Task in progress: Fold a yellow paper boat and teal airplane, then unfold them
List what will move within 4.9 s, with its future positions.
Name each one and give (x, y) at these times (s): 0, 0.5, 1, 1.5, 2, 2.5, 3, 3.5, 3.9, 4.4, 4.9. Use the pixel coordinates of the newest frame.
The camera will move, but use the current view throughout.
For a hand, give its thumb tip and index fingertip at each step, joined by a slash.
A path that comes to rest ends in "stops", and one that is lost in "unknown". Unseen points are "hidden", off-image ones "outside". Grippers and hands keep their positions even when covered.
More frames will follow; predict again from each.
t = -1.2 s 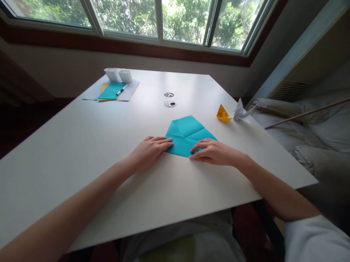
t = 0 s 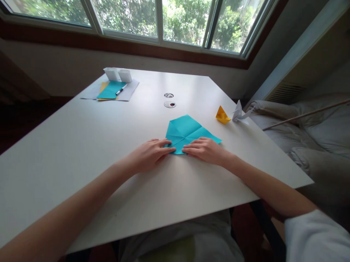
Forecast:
left hand: (167, 154)/(176, 151) (173, 153)/(174, 154) (174, 157)/(178, 153) (187, 172)/(185, 158) (184, 169)/(183, 157) stops
right hand: (190, 153)/(184, 152) (187, 145)/(183, 145) (185, 144)/(181, 142) (185, 145)/(181, 142) (185, 146)/(184, 144) (186, 146)/(184, 145) (186, 146)/(184, 145) (186, 145)/(184, 145) (186, 145)/(183, 145) (186, 146)/(183, 144) (199, 143)/(199, 143)

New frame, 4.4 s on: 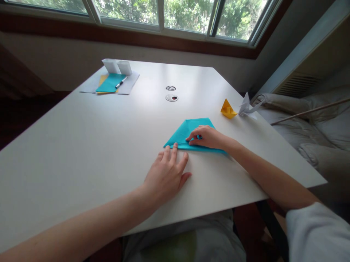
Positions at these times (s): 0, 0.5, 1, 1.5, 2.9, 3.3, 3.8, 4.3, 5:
teal paper being folded into an airplane: (190, 135) (195, 137) (195, 136) (195, 137) (201, 137) (196, 136) (196, 163) (195, 164) (193, 169)
left hand: (188, 171)/(185, 155) (189, 171)/(186, 155) (189, 170)/(187, 154) (191, 172)/(183, 148) (191, 172)/(184, 148) (189, 168)/(180, 147) (181, 151)/(179, 142) (181, 150)/(180, 139) (181, 151)/(177, 139)
right hand: (190, 143)/(187, 142) (204, 140)/(204, 140) (206, 140)/(205, 139) (205, 138)/(198, 138) (223, 156)/(221, 155) (199, 154)/(189, 147) (194, 139)/(195, 136) (192, 139)/(197, 137) (197, 145)/(194, 141)

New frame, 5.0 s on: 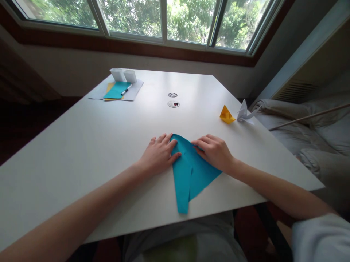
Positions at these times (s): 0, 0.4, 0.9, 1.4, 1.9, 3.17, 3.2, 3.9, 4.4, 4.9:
left hand: (181, 153)/(177, 142) (180, 152)/(177, 141) (180, 153)/(181, 141) (180, 153)/(181, 142) (181, 153)/(181, 143) (180, 154)/(182, 148) stops
right hand: (195, 147)/(193, 144) (194, 159)/(189, 156) (194, 164)/(188, 162) (196, 150)/(187, 148) (196, 154)/(185, 150) (182, 135)/(181, 135) (180, 134)/(180, 134) (171, 135)/(174, 133) stops

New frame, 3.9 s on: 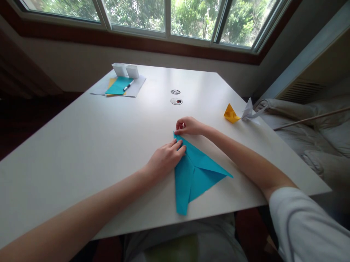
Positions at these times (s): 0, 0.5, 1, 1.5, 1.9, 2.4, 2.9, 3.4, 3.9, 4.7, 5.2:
teal paper being folded into an airplane: (195, 170) (196, 170) (196, 170) (192, 167) (194, 169) (195, 170) (202, 148) (192, 142) (194, 142) (195, 144) (198, 143)
left hand: (183, 153)/(185, 148) (183, 153)/(186, 148) (185, 153)/(186, 148) (182, 152)/(183, 146) (184, 153)/(185, 149) (185, 153)/(186, 149) (189, 156)/(184, 141) (189, 163)/(177, 140) (180, 165)/(166, 141) (179, 164)/(166, 140) (171, 151)/(168, 143)
right hand: (175, 133)/(178, 131) (174, 130)/(177, 128) (173, 132)/(178, 130) (181, 139)/(185, 133) (196, 153)/(199, 143) (223, 174)/(222, 157) (216, 147)/(208, 139) (193, 161)/(188, 140) (193, 164)/(189, 141) (194, 143)/(195, 127) (207, 149)/(200, 135)

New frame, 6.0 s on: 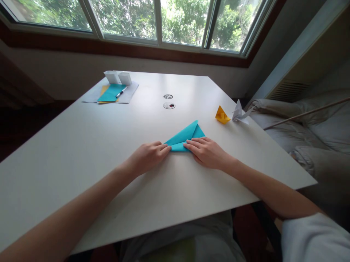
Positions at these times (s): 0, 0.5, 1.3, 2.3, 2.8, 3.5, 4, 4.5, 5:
teal paper being folded into an airplane: (185, 139) (182, 141) (189, 149) (187, 148) (185, 148) (190, 147) (187, 148) (187, 146) (188, 145)
left hand: (164, 152)/(168, 153) (166, 151)/(167, 153) (175, 164)/(176, 153) (183, 173)/(176, 154) (181, 175)/(172, 153) (170, 173)/(166, 156) (174, 149)/(176, 150) (171, 150)/(172, 151) (172, 149)/(175, 148)
right hand: (193, 153)/(183, 146) (187, 149)/(190, 150) (187, 145)/(186, 145) (193, 140)/(188, 135) (191, 157)/(188, 139) (202, 149)/(198, 135) (193, 147)/(190, 139) (199, 144)/(198, 144) (206, 153)/(197, 149)

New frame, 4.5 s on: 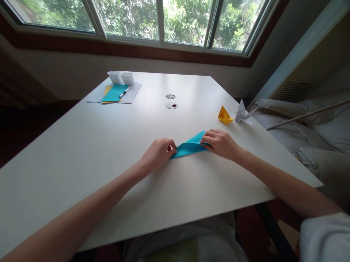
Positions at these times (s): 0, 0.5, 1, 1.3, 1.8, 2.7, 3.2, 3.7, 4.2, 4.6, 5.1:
teal paper being folded into an airplane: (190, 146) (192, 145) (194, 146) (194, 146) (190, 148) (188, 149) (192, 151) (192, 149) (188, 149) (192, 151) (196, 151)
left hand: (175, 150)/(176, 151) (175, 150)/(179, 149) (174, 153)/(182, 151) (175, 152)/(180, 151) (174, 150)/(174, 151) (164, 153)/(170, 154) (166, 157)/(168, 162) (175, 159)/(180, 155) (171, 165)/(181, 156) (166, 166)/(180, 155) (174, 153)/(170, 153)
right hand: (202, 144)/(202, 145) (209, 154)/(200, 150) (210, 160)/(200, 157) (213, 151)/(206, 150) (199, 145)/(192, 138) (195, 158)/(193, 158) (208, 159)/(200, 158) (204, 156)/(191, 153) (190, 167)/(186, 151) (210, 166)/(205, 150) (209, 155)/(208, 154)

